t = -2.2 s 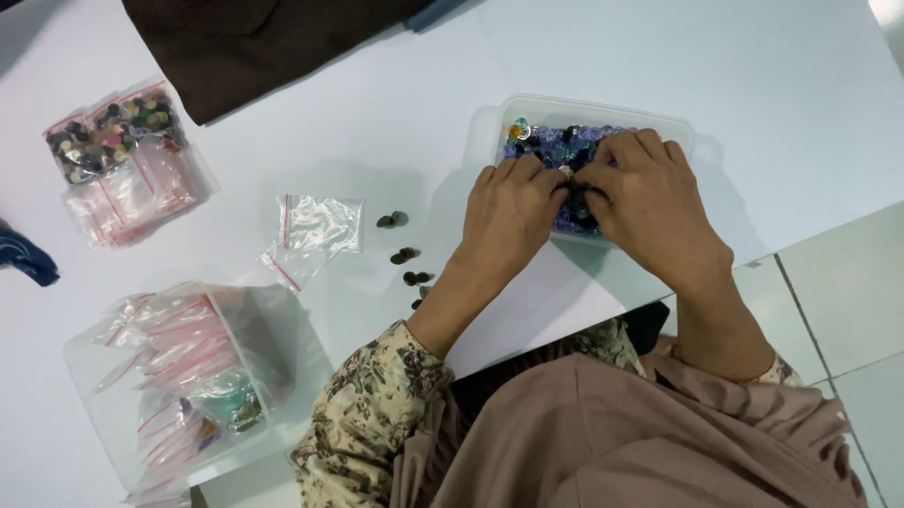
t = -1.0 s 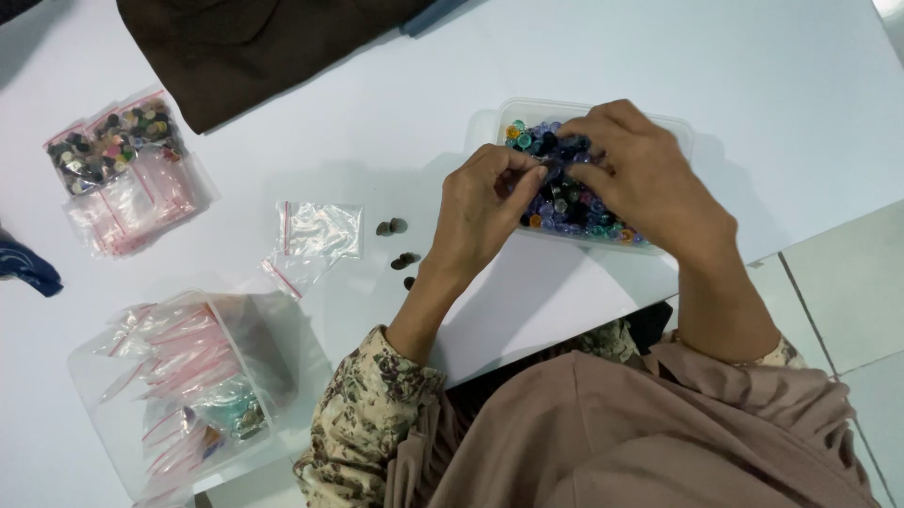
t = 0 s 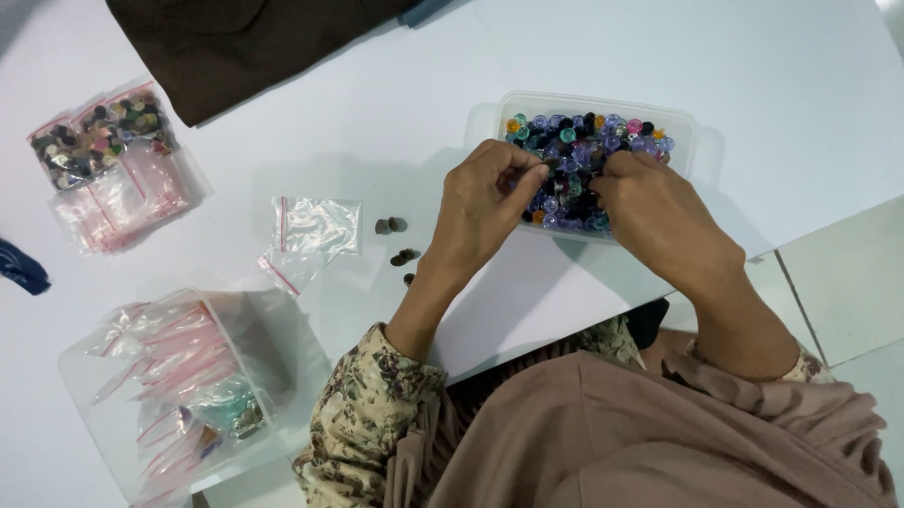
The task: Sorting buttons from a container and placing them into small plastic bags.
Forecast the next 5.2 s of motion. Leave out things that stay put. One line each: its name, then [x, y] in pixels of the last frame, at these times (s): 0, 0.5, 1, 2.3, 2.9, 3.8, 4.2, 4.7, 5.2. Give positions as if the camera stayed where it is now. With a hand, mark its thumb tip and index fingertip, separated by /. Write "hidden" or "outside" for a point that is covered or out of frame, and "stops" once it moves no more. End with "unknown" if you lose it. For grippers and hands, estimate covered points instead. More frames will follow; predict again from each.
small clear zip bag with red seal: [297, 262] [297, 262] [297, 262] [297, 262] [297, 262] [297, 262] [302, 262] [307, 257] [300, 195]
dark brown button: [548, 165] [543, 188] [444, 288] [440, 331] stops
dark brown button: hidden [612, 173] [537, 258] [449, 323] [450, 309] stops
left hand: [540, 170]/[537, 171] [530, 197]/[528, 203] [421, 310]/[419, 312] [415, 347]/[407, 341] [403, 324]/[392, 313] [344, 304]/[344, 312] [333, 301]/[334, 309] [304, 269]/[290, 256] [309, 198]/[297, 206]
right hand: [604, 190]/[604, 204] [621, 180]/[606, 166] [537, 265]/[528, 255] [448, 327]/[441, 320] [428, 286]/[426, 279] [351, 295]/[346, 284] [321, 267]/[329, 259] [328, 253]/[331, 261] [348, 217]/[332, 201]

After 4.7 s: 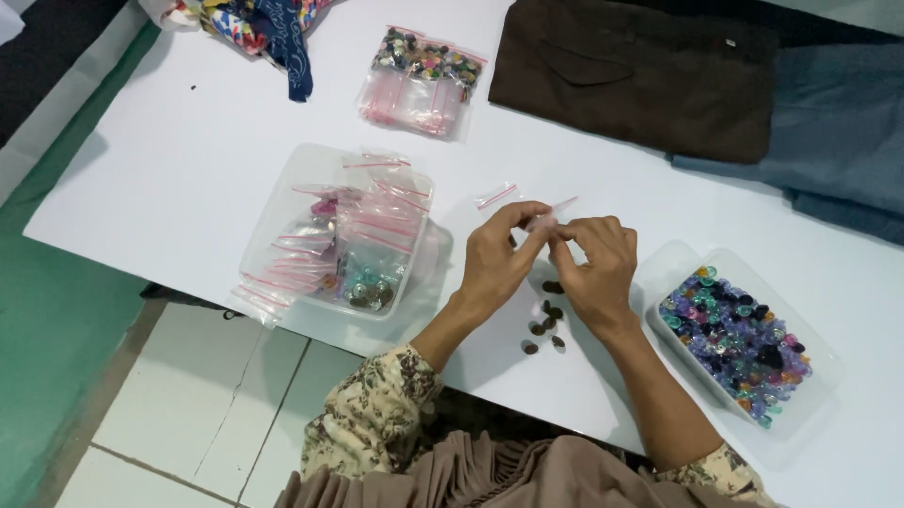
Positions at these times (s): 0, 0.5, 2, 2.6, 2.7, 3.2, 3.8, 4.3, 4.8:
small clear zip bag with red seal: [547, 220] [581, 184] [567, 207] [568, 194] [569, 199] [577, 214] [579, 223] [566, 189] [574, 199]
pair of dark brown buttons: [562, 260] [562, 260] [562, 260] [559, 259] [563, 253] [606, 218] [604, 225] hidden hidden
left hand: [550, 224]/[545, 210] [584, 190]/[571, 188] [581, 233]/[579, 189] [578, 221]/[574, 173] [579, 225]/[578, 176] [588, 240]/[586, 190] [588, 248]/[588, 199] [580, 212]/[573, 164] [587, 224]/[579, 173]
right hand: [551, 230]/[551, 237] [604, 219]/[609, 202] [602, 223]/[606, 206] [551, 258]/[557, 259] [560, 251]/[559, 250] [605, 218]/[607, 203] [602, 219]/[603, 203] [572, 236]/[568, 231] [554, 286]/[552, 281]

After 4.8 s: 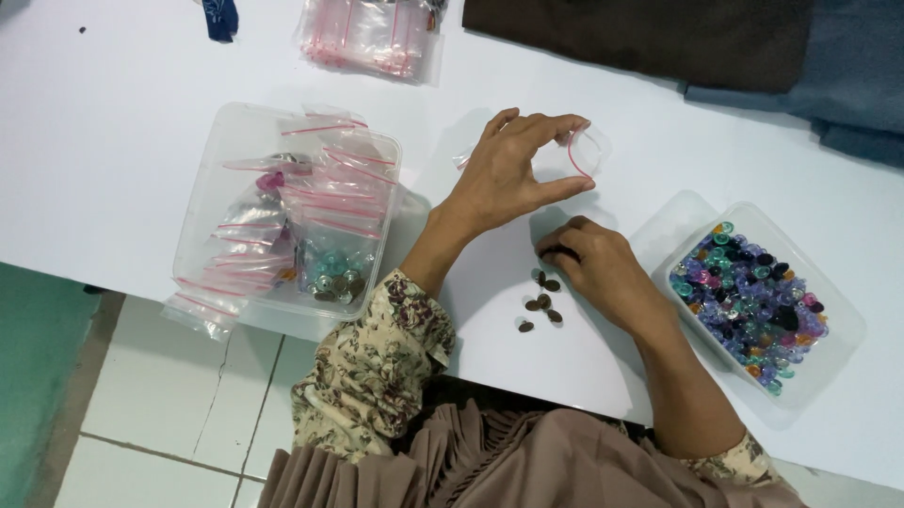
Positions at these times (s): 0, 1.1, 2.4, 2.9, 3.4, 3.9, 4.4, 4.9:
small clear zip bag with red seal: [576, 155] [584, 181] [579, 159] [582, 163] [593, 191] [592, 190] [593, 192] [583, 170]
pair of dark brown buttons: [551, 254] [606, 185] hidden hidden hidden hidden hidden hidden
pair of dark brown buttons: [548, 282] [548, 282] [548, 276] [562, 263] [631, 193] [624, 194] hidden hidden
left hand: [591, 186]/[582, 121] [596, 213]/[597, 153] [596, 189]/[591, 124] [597, 197]/[593, 129] [603, 221]/[612, 163] [602, 222]/[611, 160] [604, 223]/[612, 165] [599, 200]/[603, 138]
right hand: [551, 256]/[549, 249] [627, 186]/[620, 170] [545, 283]/[536, 269] [560, 267]/[555, 258] [644, 191]/[640, 177] [636, 192]/[630, 179] [639, 191]/[634, 177] [636, 204]/[621, 198]

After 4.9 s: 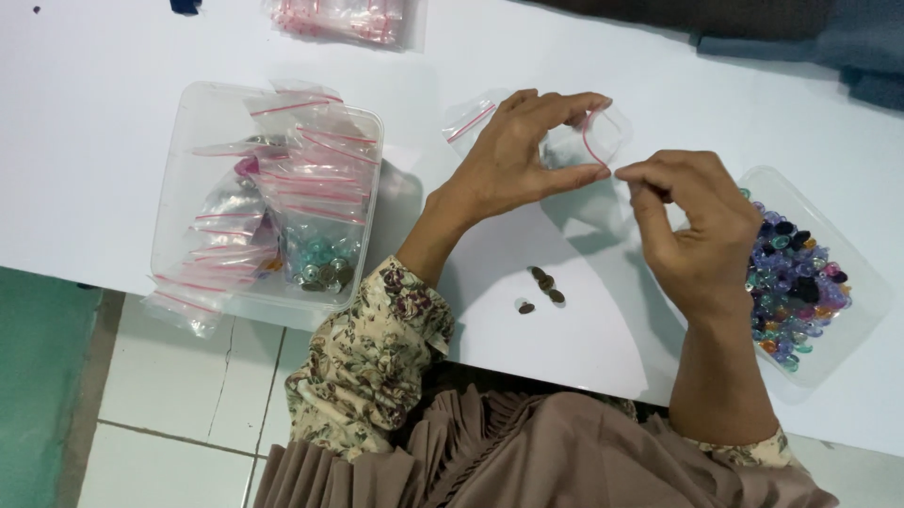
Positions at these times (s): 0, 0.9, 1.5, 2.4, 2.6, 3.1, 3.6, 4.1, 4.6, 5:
small clear zip bag with red seal: [583, 141] [583, 142] [602, 172] [584, 128] [582, 120] [585, 135] [602, 176] [602, 177] [583, 153] [588, 159]
pair of dark brown buttons: [542, 278] [553, 265] [642, 183] hidden hidden hidden hidden hidden hidden hidden
dark brown button: [525, 308] [525, 308] [525, 308] [525, 308] [525, 308] [543, 287] [651, 180] hidden hidden hidden
dark brown button: [555, 295] [555, 295] [555, 295] [555, 295] [555, 295] [560, 286] [664, 183] hidden hidden hidden
left hand: [601, 174]/[605, 104] [601, 176]/[603, 106] [615, 208]/[626, 139] [604, 163]/[607, 85] [600, 154]/[599, 76] [602, 166]/[606, 93] [620, 213]/[636, 143] [622, 209]/[642, 149] [587, 125]/[630, 122] [588, 123]/[638, 125]
right hand: [642, 177]/[625, 172] [559, 266]/[540, 259] [644, 177]/[642, 169] [607, 225]/[602, 208] [551, 314]/[535, 269] [534, 296]/[528, 297] [642, 181]/[652, 156] [653, 171]/[660, 152] [612, 165]/[640, 110] [584, 181]/[598, 164]

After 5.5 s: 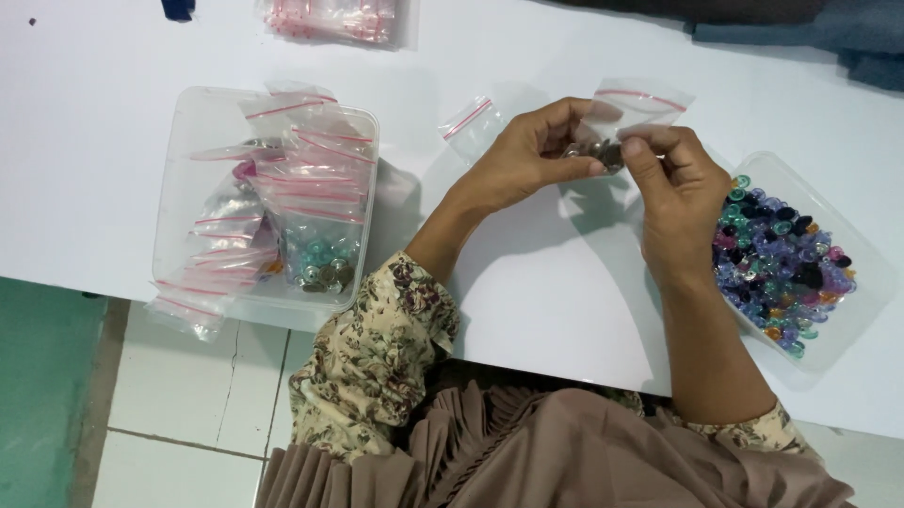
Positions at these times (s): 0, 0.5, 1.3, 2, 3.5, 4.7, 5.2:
small clear zip bag with red seal: [624, 126] [641, 123] [655, 120] [656, 119] [620, 93] [625, 110] [627, 113]
left hand: [604, 173]/[613, 113] [611, 172]/[622, 148] [609, 170]/[611, 155] [612, 175]/[587, 176] [609, 151]/[618, 122] [597, 134]/[605, 130] [603, 136]/[606, 133]
right hand: [630, 137]/[630, 132] [645, 134]/[642, 138] [646, 139]/[662, 125] [639, 141]/[634, 130] [637, 140]/[656, 108] [630, 143]/[635, 137] [654, 134]/[640, 134]

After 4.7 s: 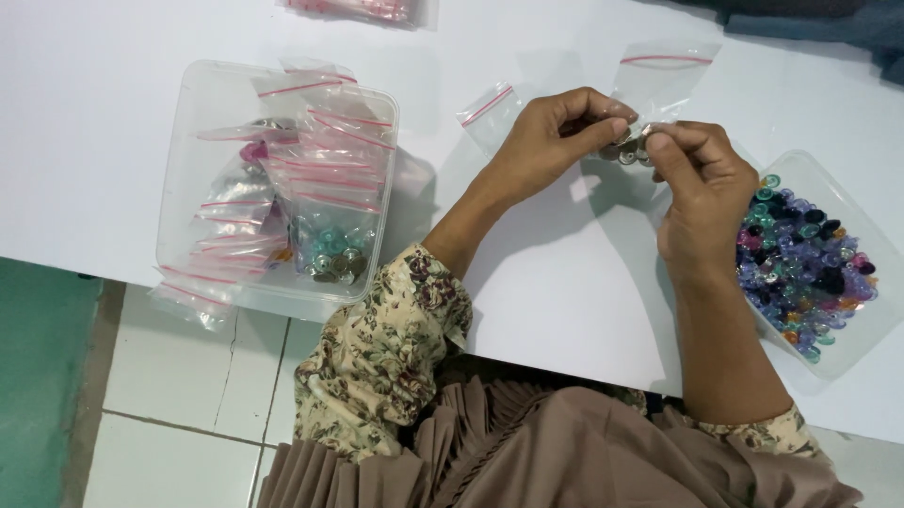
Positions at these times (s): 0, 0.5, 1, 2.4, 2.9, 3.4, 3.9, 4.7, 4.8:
small clear zip bag with red seal: [651, 102] [654, 104] [664, 98] [666, 110] [667, 118] [661, 132] [664, 125] [660, 141] [660, 138]
left hand: [622, 126]/[629, 122] [629, 128]/[631, 126] [637, 149]/[642, 133] [637, 137]/[635, 138] [633, 127]/[635, 131] [637, 132]/[635, 140] [638, 129]/[636, 136] [643, 142]/[649, 137] [644, 145]/[644, 139]
right hand: [654, 137]/[658, 130] [681, 127]/[664, 128] [675, 130]/[667, 135] [650, 136]/[650, 137] [638, 139]/[643, 136] [671, 132]/[671, 131] [689, 125]/[689, 127] [662, 142]/[667, 139] [663, 138]/[675, 139]

